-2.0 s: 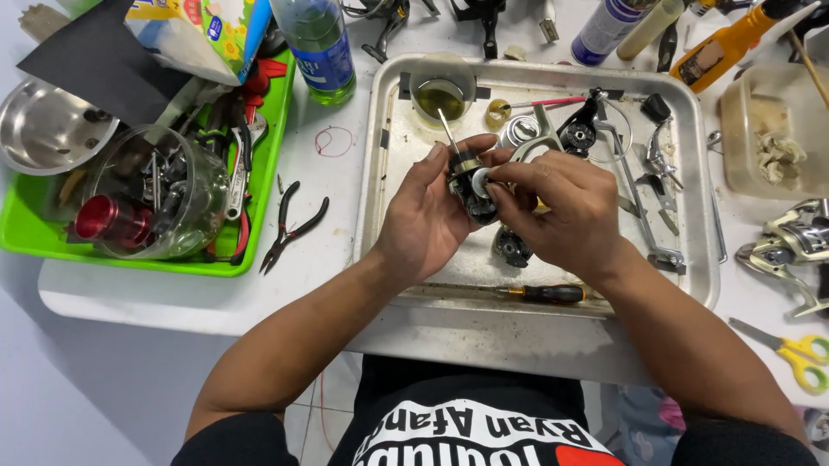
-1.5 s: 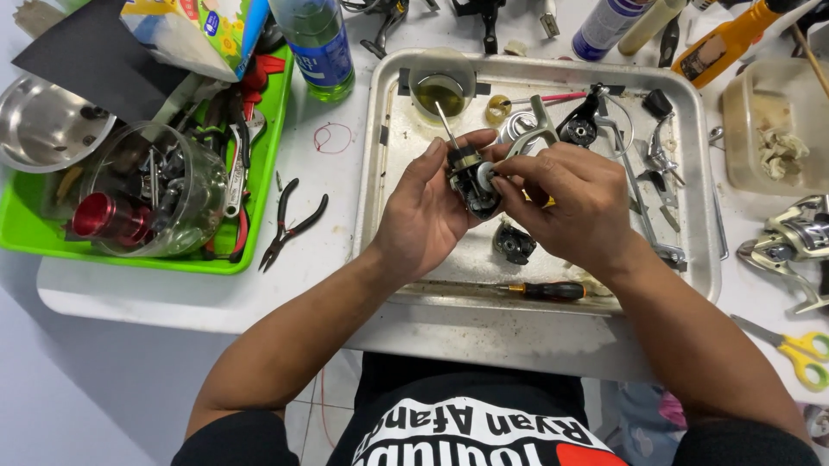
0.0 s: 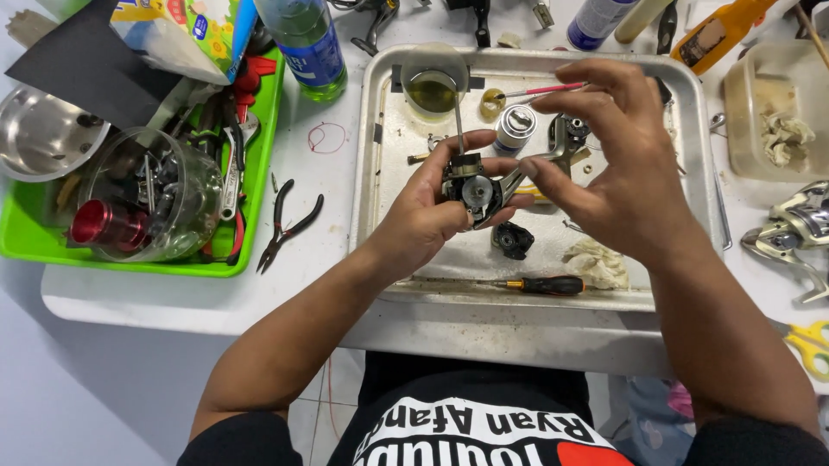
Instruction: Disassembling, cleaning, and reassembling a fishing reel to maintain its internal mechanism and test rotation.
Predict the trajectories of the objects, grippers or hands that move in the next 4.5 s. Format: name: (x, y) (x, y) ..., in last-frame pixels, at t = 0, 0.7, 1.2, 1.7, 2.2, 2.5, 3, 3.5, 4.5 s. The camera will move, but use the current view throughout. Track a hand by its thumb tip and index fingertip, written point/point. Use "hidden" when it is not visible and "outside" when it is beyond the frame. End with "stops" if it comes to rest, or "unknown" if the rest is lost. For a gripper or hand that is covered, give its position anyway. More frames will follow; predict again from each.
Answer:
spinning reel body with silver foot: (473, 190) (476, 196) (471, 193) (471, 198) (464, 189) (456, 181) (476, 185) (471, 204) (468, 164)
left hand: (472, 221)/(495, 141) (483, 218)/(506, 154) (462, 222)/(502, 147) (483, 191)/(500, 157) (471, 171)/(495, 141) (464, 172)/(466, 153) (484, 197)/(490, 150) (476, 214)/(479, 173) (480, 188)/(478, 126)
right hand: (524, 160)/(537, 105) (492, 212)/(505, 129) (518, 181)/(519, 139) (527, 236)/(514, 151) (540, 241)/(524, 141) (521, 245)/(503, 140) (545, 173)/(568, 135) (522, 211)/(536, 183) (530, 225)/(531, 170)

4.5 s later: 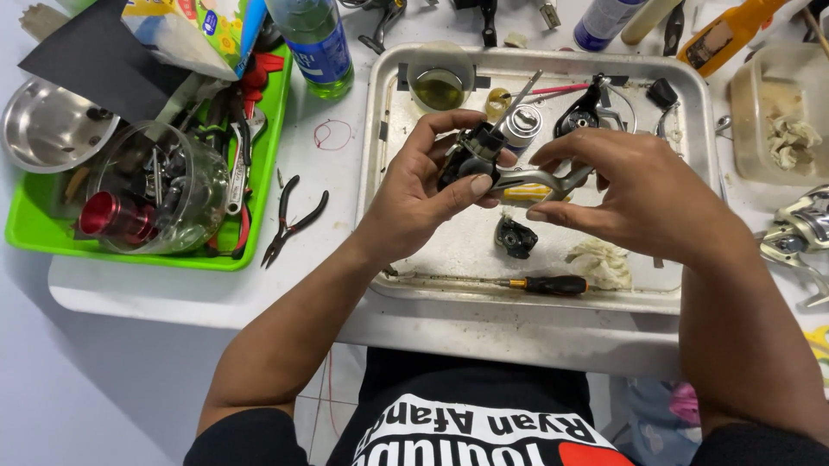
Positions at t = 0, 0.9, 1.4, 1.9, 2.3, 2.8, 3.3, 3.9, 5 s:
spinning reel body with silver foot: (474, 160) (492, 180) (471, 164) (486, 170) (478, 164) (412, 142) (376, 129) (379, 133) (482, 196)
brass pinion gear: (424, 155) (424, 155) (424, 155) (424, 155) (424, 155) (424, 155) (424, 155) hidden (553, 181)
left hand: (486, 184)/(485, 122) (507, 211)/(511, 149) (455, 163)/(491, 136) (472, 171)/(498, 141) (464, 165)/(490, 135) (380, 107)/(426, 93) (333, 91)/(386, 71) (343, 97)/(389, 74) (502, 213)/(506, 188)
right hand: (535, 222)/(536, 168) (550, 180)/(547, 132) (544, 147)/(569, 107) (498, 183)/(509, 179) (506, 185)/(522, 170) (575, 130)/(594, 122) (541, 146)/(553, 135) (426, 144)/(431, 150) (584, 171)/(587, 176)

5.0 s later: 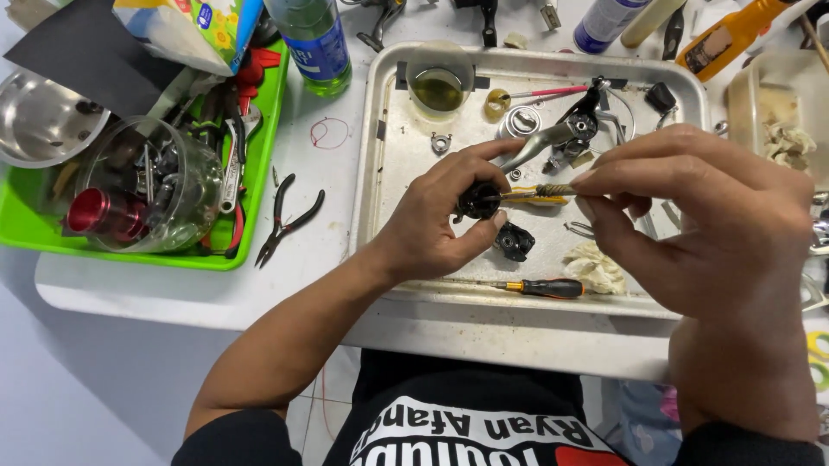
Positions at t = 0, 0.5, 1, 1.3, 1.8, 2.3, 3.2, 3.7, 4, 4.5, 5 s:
brass pinion gear: (557, 190) (543, 201) (497, 203) (500, 210) (494, 210) (493, 212) (498, 207) (501, 204) (509, 203) (522, 202) hidden
left hand: (501, 217)/(505, 192) (499, 215)/(504, 190) (494, 217)/(505, 187) (499, 217)/(503, 189) (495, 219)/(505, 192) (496, 221)/(506, 189) (495, 220)/(504, 182) (501, 225)/(497, 168) (502, 228)/(490, 196) (513, 229)/(516, 190) (515, 238)/(500, 193)
right hand: (585, 177)/(589, 183) (565, 194)/(567, 198) (505, 217)/(504, 205) (515, 221)/(516, 206) (488, 209)/(507, 210) (496, 208)/(509, 209) (503, 206)/(513, 207) (518, 213)/(515, 199) (509, 204)/(531, 208) (533, 206)/(535, 182) (524, 208)/(534, 202)

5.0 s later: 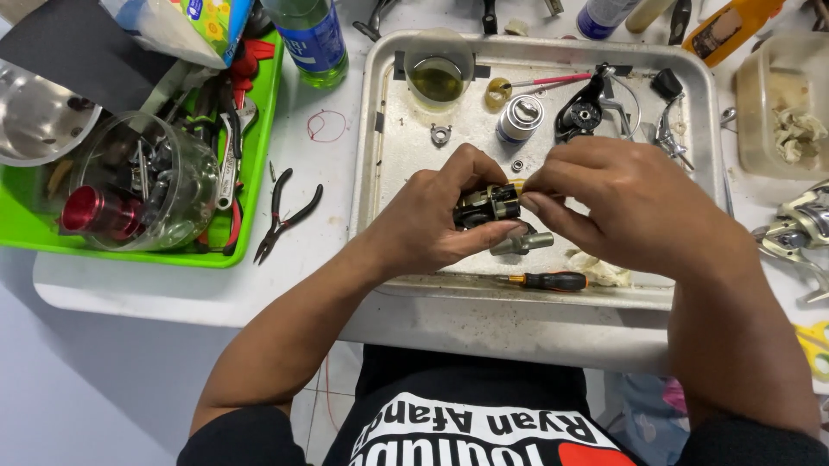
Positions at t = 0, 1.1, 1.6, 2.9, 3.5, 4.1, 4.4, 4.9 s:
spinning reel body with silver foot: (486, 207) (477, 203) (494, 206) (491, 207) (490, 198) (461, 160) stops
left hand: (516, 233)/(500, 187) (512, 227)/(504, 160) (472, 204)/(511, 153) (469, 199)/(510, 150) (477, 198)/(512, 141) (442, 201)/(477, 106) (476, 181)/(483, 112) (476, 174)/(486, 115)
right hand: (525, 202)/(536, 195) (525, 202)/(522, 190) (544, 187)/(539, 182) (538, 196)/(537, 183) (547, 192)/(543, 153) (525, 180)/(533, 101) (524, 192)/(533, 96) (526, 194)/(535, 96)

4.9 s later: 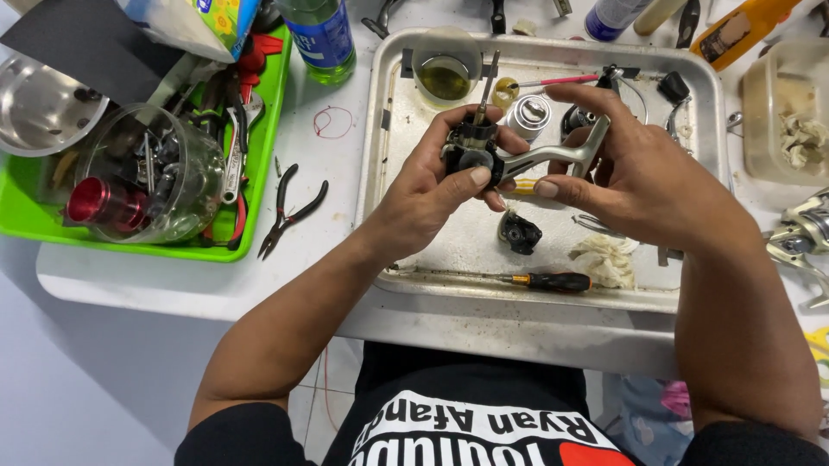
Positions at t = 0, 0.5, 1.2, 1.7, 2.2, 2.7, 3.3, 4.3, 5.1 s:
spinning reel body with silver foot: (473, 157) (472, 157) (496, 191) (491, 188) (491, 188) (490, 188) (490, 193) stops
left hand: (487, 171)/(498, 112) (484, 169)/(501, 111) (505, 212)/(506, 159) (501, 206)/(503, 164) (505, 206)/(509, 143) (504, 201)/(511, 129) (475, 144)/(506, 126) (467, 194)/(504, 125) (467, 189)/(504, 122)
right hand: (536, 192)/(547, 94) (540, 183)/(556, 80) (546, 183)/(550, 169) (547, 184)/(547, 175) (544, 191)/(545, 185) (546, 196)/(546, 172) (539, 198)/(541, 185) (538, 188)/(542, 193) (540, 192)/(539, 186)

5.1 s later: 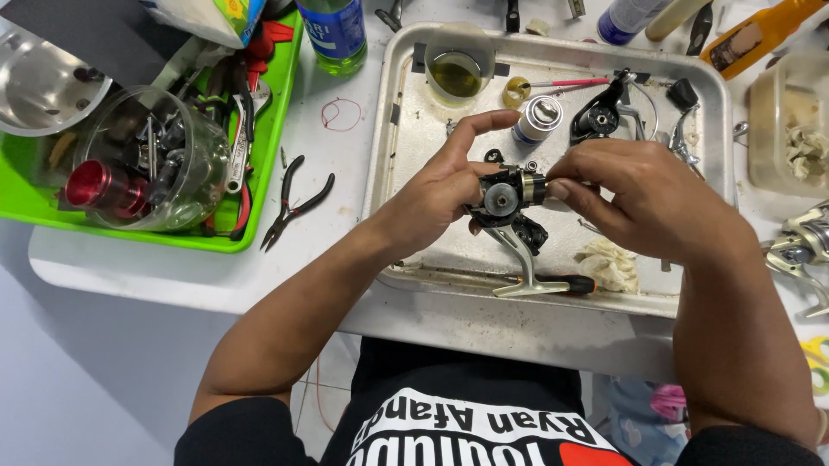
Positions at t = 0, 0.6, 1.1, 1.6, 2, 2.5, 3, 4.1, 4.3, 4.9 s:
spinning reel body with silver foot: (503, 195) (502, 196) (502, 196) (502, 196) (503, 196) (504, 196) (504, 197) (506, 193) (502, 189) (424, 107)
left hand: (482, 187)/(521, 121) (478, 190)/(520, 118) (479, 190)/(520, 115) (479, 188)/(518, 113) (483, 187)/(519, 113) (484, 190)/(523, 115) (487, 189)/(522, 117) (482, 205)/(518, 102) (480, 196)/(509, 94) (400, 127)/(399, 30)
right hand: (553, 193)/(552, 188) (551, 201)/(553, 179) (554, 198)/(555, 182) (555, 200)/(552, 176) (554, 197)/(557, 185) (552, 198)/(554, 182) (553, 187)/(557, 197) (553, 194)/(554, 189) (550, 192)/(551, 175) (650, 98)/(674, 60)

